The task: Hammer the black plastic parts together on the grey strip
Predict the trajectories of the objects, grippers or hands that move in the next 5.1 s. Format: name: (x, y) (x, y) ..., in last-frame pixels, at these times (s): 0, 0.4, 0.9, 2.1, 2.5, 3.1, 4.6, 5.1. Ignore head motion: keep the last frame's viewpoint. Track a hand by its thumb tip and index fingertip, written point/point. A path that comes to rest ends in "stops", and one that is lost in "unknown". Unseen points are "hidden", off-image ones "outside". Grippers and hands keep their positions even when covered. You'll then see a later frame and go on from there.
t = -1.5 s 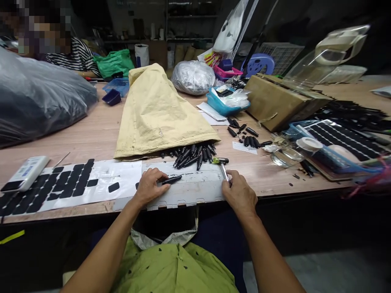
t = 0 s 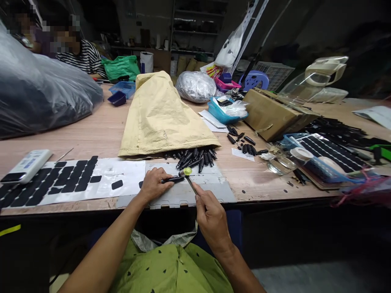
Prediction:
small hammer with yellow-green and black head: (191, 183) (181, 184) (225, 174) (226, 172) (218, 172) (188, 182) (227, 169) (226, 168)
black tapered plastic part: (174, 179) (173, 179) (174, 187) hidden hidden hidden hidden hidden
black tapered plastic part: hidden hidden hidden hidden hidden hidden (178, 163) (178, 171)
left hand: (172, 182)/(173, 178) (172, 183)/(174, 179) (173, 193)/(175, 189) (174, 182)/(173, 180) (175, 181)/(175, 177) (174, 181)/(176, 179) (185, 164)/(181, 165) (179, 173)/(178, 172)
right hand: (197, 197)/(191, 183) (192, 198)/(183, 185) (232, 183)/(229, 175) (231, 182)/(230, 174) (222, 183)/(219, 171) (195, 193)/(188, 181) (232, 177)/(230, 169) (230, 176)/(230, 168)

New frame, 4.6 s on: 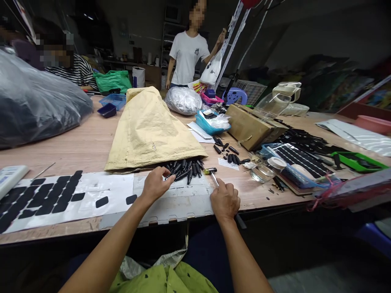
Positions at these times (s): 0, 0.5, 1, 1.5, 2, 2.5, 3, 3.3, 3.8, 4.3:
small hammer with yellow-green and black head: (214, 179) (214, 179) (183, 193) (178, 194) (199, 187) (211, 186) stops
black tapered plastic part: (167, 175) (167, 183) (164, 190) (165, 189) (164, 191) (165, 210) (160, 222) hidden hidden hidden
left hand: (174, 176)/(171, 177) (169, 186)/(167, 184) (166, 192)/(167, 188) (166, 191)/(168, 188) (165, 194)/(168, 190) (166, 218)/(168, 212) (162, 230)/(164, 223) (168, 217)/(165, 213) (171, 172)/(168, 175) (163, 186)/(164, 189)
right hand: (219, 187)/(218, 180) (218, 187)/(218, 179) (191, 203)/(186, 191) (184, 204)/(180, 192) (205, 197)/(202, 187) (217, 194)/(215, 187) stops

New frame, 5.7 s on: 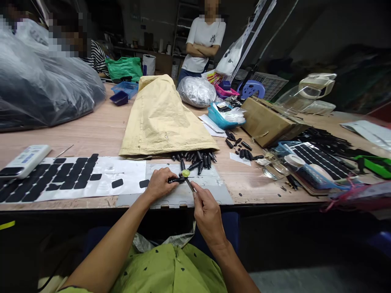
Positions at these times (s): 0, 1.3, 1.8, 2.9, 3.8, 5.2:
small hammer with yellow-green and black head: (191, 185) (211, 178) (211, 177) (190, 177) (222, 177) (221, 177)
black tapered plastic part: (177, 180) (176, 217) hidden hidden hidden hidden
black tapered plastic part: hidden (182, 166) (182, 168) (175, 174) (178, 179) hidden
left hand: (177, 183)/(178, 180) (170, 218)/(177, 218) (176, 171)/(190, 167) (176, 177)/(178, 174) (179, 182)/(179, 179) (163, 172)/(164, 174)
right hand: (194, 194)/(189, 183) (217, 184)/(214, 178) (217, 184)/(214, 178) (197, 184)/(191, 176) (225, 183)/(223, 177) (225, 183)/(223, 177)

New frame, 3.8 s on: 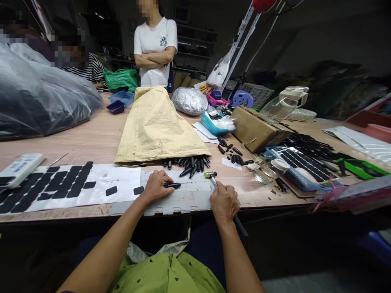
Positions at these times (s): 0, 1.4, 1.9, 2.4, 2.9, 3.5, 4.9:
small hammer with yellow-green and black head: (214, 182) (214, 182) (213, 182) (213, 182) (188, 184) (190, 185) (216, 183)
black tapered plastic part: hidden (163, 168) (163, 166) (175, 182) (175, 182) (175, 182) hidden
left hand: (173, 188)/(173, 185) (157, 178)/(158, 180) (162, 170)/(160, 169) (174, 185)/(174, 182) (173, 185)/(175, 182) (172, 186)/(174, 183) (158, 225)/(169, 225)
right hand: (218, 188)/(216, 182) (218, 188)/(216, 182) (218, 188)/(217, 182) (215, 187)/(213, 181) (192, 190)/(187, 180) (194, 189)/(190, 181) (218, 186)/(219, 181)

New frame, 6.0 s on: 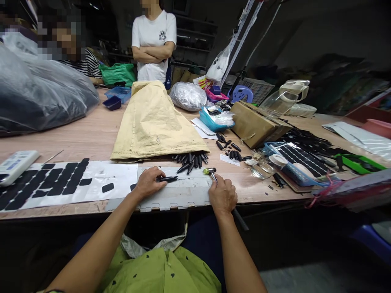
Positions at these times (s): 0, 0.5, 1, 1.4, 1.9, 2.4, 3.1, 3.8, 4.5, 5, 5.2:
small hammer with yellow-green and black head: (214, 178) (193, 180) (180, 184) (179, 184) (216, 179) (215, 176) (214, 175) (213, 175) (187, 180) (178, 183) (178, 184)
black tapered plastic part: (168, 179) (168, 183) (168, 182) (169, 182) (169, 184) (167, 203) hidden hidden hidden hidden hidden
left hand: (165, 182)/(165, 179) (165, 185)/(166, 182) (166, 186)/(166, 181) (166, 186)/(166, 182) (165, 188)/(164, 184) (162, 207)/(163, 202) (179, 173)/(177, 170) (166, 182)/(167, 179) stops
right hand: (215, 182)/(216, 176) (197, 184)/(193, 176) (184, 189)/(180, 180) (182, 188)/(178, 180) (218, 182)/(218, 179) (215, 179)/(217, 175) (215, 178)/(216, 175) (215, 179)/(214, 173) (190, 183)/(184, 174) (182, 187)/(176, 178) (182, 188)/(176, 180)

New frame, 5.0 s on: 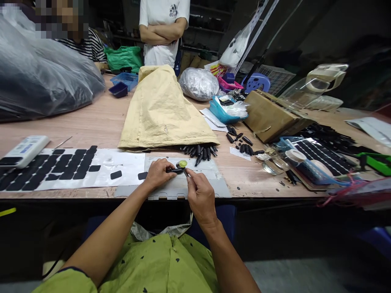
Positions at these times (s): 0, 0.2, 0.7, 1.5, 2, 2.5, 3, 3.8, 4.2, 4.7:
small hammer with yellow-green and black head: (186, 173) (186, 175) (194, 174) (193, 173) (193, 173) (193, 173) (200, 172) (187, 178) (198, 174) (197, 174)
black tapered plastic part: hidden hidden hidden hidden hidden (173, 169) (176, 170) (174, 170) (177, 175) (174, 208)
left hand: (175, 173)/(175, 171) (175, 173)/(175, 170) (177, 180)/(176, 177) (178, 189)/(176, 184) (187, 146)/(184, 149) (172, 171)/(171, 169) (176, 173)/(177, 169) (176, 173)/(178, 170) (176, 177)/(177, 174) (169, 212)/(175, 207)
right hand: (190, 178)/(185, 168) (190, 179)/(184, 170) (198, 179)/(195, 171) (198, 178)/(196, 171) (197, 178)/(196, 170) (197, 178)/(196, 171) (203, 176)/(199, 168) (190, 180)/(185, 172) (204, 178)/(200, 171) (203, 180)/(200, 171)

